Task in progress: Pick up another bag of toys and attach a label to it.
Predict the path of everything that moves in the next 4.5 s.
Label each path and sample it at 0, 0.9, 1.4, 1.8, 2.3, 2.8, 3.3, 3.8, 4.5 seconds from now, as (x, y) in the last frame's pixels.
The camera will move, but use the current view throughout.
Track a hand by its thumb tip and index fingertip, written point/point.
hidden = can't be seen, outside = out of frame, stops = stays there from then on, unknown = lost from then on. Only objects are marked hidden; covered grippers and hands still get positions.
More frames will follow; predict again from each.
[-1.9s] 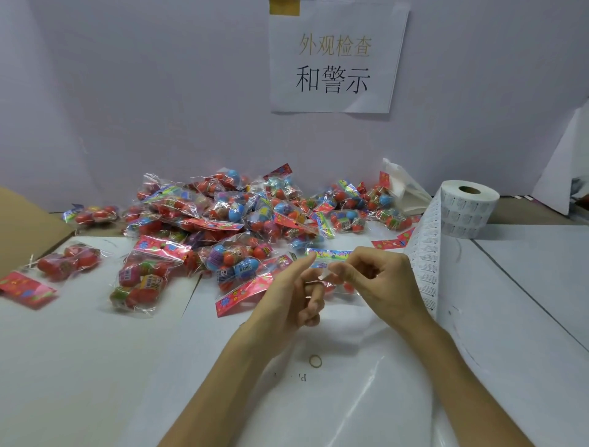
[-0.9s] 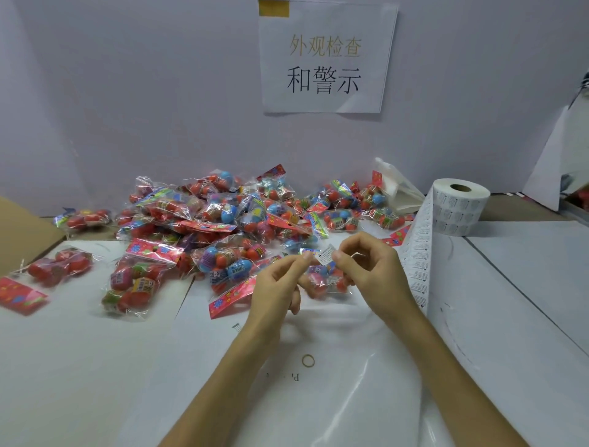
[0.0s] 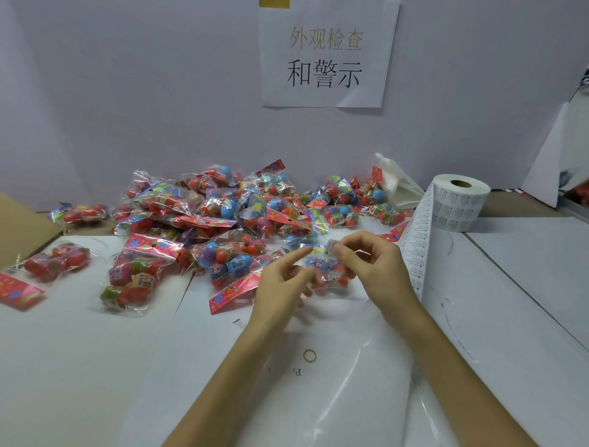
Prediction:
toy egg bag with blue-green header: (324, 271) (316, 240) (277, 242) (269, 239) (271, 240) (270, 239) (268, 240) (266, 240) (297, 245)
small white label: (332, 247) (359, 210) (326, 227) (305, 243) (301, 246) (299, 248) (298, 246) (296, 247) (319, 263)
left hand: (311, 266)/(314, 244) (318, 257)/(297, 243) (300, 255)/(295, 248) (286, 240)/(292, 238) (289, 243)/(293, 245) (299, 254)/(289, 245) (296, 252)/(286, 245) (295, 254)/(284, 246) (320, 262)/(317, 249)
right hand: (334, 246)/(337, 252) (332, 253)/(361, 211) (345, 246)/(329, 234) (329, 261)/(309, 248) (323, 263)/(305, 249) (317, 267)/(303, 250) (318, 266)/(305, 247) (315, 267)/(316, 230) (322, 252)/(320, 257)

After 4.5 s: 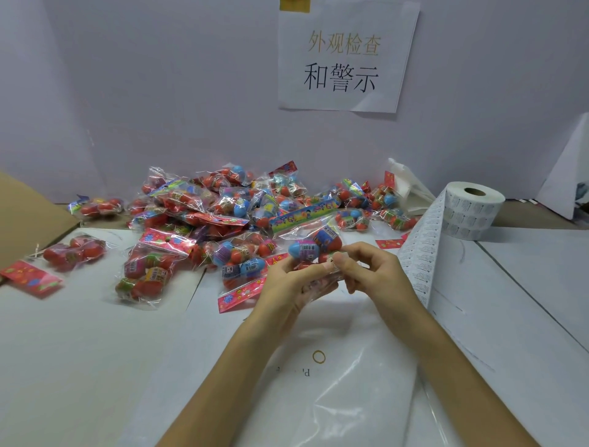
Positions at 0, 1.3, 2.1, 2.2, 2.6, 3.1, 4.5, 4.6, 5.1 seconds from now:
toy egg bag with blue-green header: (311, 246) (317, 248) (311, 246) (310, 246) (304, 253) (309, 248) (303, 249) (311, 256) (323, 265)
small white label: (331, 265) (339, 262) (332, 259) (331, 260) (325, 268) (336, 260) (320, 270) (325, 284) (335, 291)
left hand: (333, 264)/(329, 251) (340, 269)/(329, 252) (322, 251)/(325, 251) (317, 249)/(321, 249) (312, 262)/(309, 250) (326, 258)/(321, 250) (307, 237)/(312, 244) (311, 240)/(316, 249) (319, 241)/(328, 250)
right hand: (335, 254)/(332, 259) (345, 247)/(345, 266) (338, 261)/(339, 262) (337, 261)/(338, 264) (322, 266)/(321, 260) (328, 263)/(327, 261) (322, 269)/(316, 260) (323, 262)/(319, 255) (343, 256)/(340, 256)

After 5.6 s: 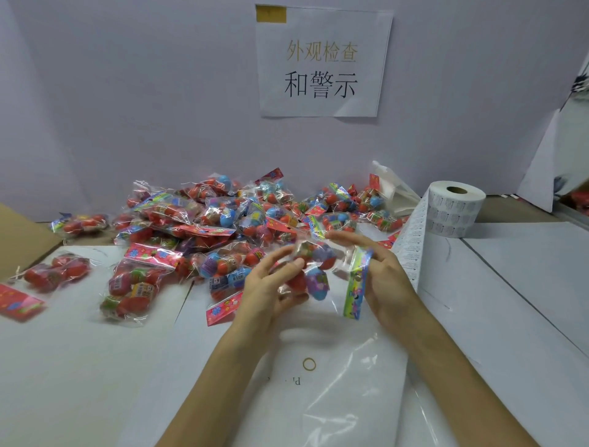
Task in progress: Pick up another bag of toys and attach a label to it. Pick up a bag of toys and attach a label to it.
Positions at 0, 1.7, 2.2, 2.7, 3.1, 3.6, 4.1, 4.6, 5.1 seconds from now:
toy egg bag with blue-green header: (322, 275) (350, 296) hidden hidden hidden hidden hidden hidden hidden
toy egg bag with red header: (279, 230) (279, 230) (279, 230) (279, 230) (279, 230) (281, 224) (319, 234) (309, 259) (318, 259)
left hand: (306, 265)/(301, 249) (330, 270)/(327, 257) unknown
right hand: (348, 260)/(329, 239) (347, 255)/(339, 254) unknown

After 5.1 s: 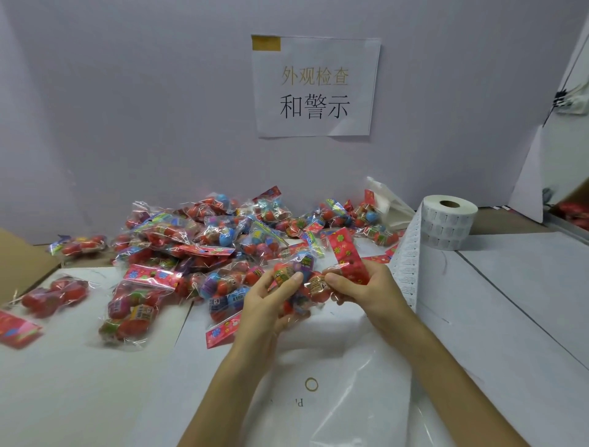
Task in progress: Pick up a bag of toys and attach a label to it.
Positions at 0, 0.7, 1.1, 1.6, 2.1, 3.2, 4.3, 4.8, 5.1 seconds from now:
toy egg bag with red header: (318, 277) (325, 283) (314, 276) (317, 272) (322, 273) (323, 261) (294, 264) (310, 284) (301, 285)
left hand: (305, 276)/(301, 267) (283, 271)/(307, 280) (296, 277)/(299, 273) (297, 271)/(306, 274) (295, 272)/(306, 275) (328, 284)/(318, 263) (300, 271)/(296, 262) (310, 273)/(308, 272) (303, 277)/(283, 265)
right hand: (325, 276)/(326, 274) (346, 280)/(340, 275) (341, 270)/(337, 252) (331, 268)/(328, 260) (335, 271)/(334, 255) (332, 265)/(327, 257) (325, 275)/(320, 268) (320, 284)/(324, 283) (350, 257)/(354, 246)

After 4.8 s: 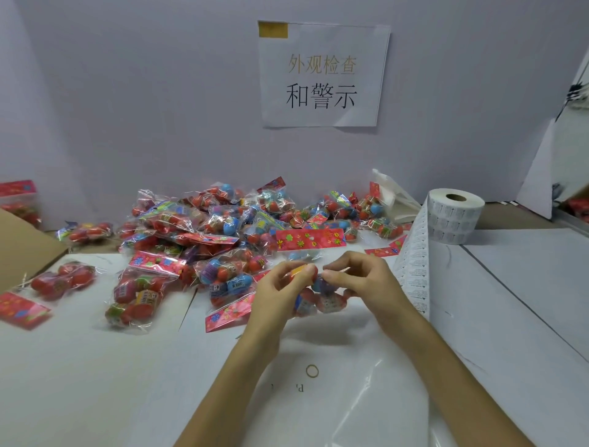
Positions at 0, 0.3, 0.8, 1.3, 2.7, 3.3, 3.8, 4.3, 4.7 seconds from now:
toy egg bag with red header: (313, 274) (304, 274) (306, 275) (336, 291) stops
small white label: hidden hidden hidden hidden hidden (343, 264) (388, 236) (342, 247) (330, 280)
white label roll with trailing strip: (414, 263) (414, 263) (380, 260) (351, 257) (337, 264) (344, 262) (384, 270) (424, 265) (424, 265)
left hand: (313, 262)/(312, 262) (306, 266)/(287, 254) (307, 277)/(287, 246) (342, 284)/(320, 263) (325, 291)/(322, 253) (327, 296)/(328, 257) (375, 323)/(384, 313) (317, 269)/(325, 268) (328, 276)/(333, 282)
right hand: (323, 273)/(327, 273) (354, 247)/(358, 237) (364, 266)/(367, 257) (348, 260)/(334, 258) (332, 273)/(341, 258) (345, 267)/(349, 272) (388, 234)/(390, 234) (354, 265)/(345, 227) (333, 281)/(323, 251)

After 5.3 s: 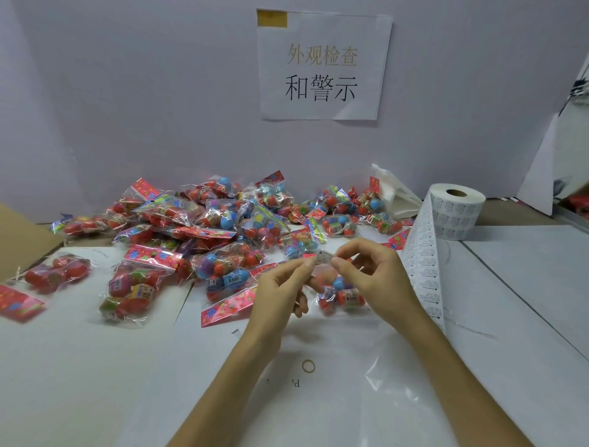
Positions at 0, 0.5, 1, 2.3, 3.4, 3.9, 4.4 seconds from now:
toy egg bag with red header: (336, 287) (336, 287) (336, 287) (333, 278) (272, 249) (270, 250) (267, 252)
small white label: (322, 258) (322, 260) (321, 261) (363, 234) (310, 245) (302, 248) (301, 252)
left hand: (312, 260)/(323, 263) (330, 279)/(333, 284) (310, 262)/(317, 259) (317, 277)/(317, 269) (285, 252)/(292, 247) stops
right hand: (331, 260)/(333, 261) (334, 284)/(337, 284) (341, 256)/(335, 256) (342, 269)/(362, 232) (342, 247)/(312, 251) (330, 254)/(305, 254) (323, 264)/(305, 257)

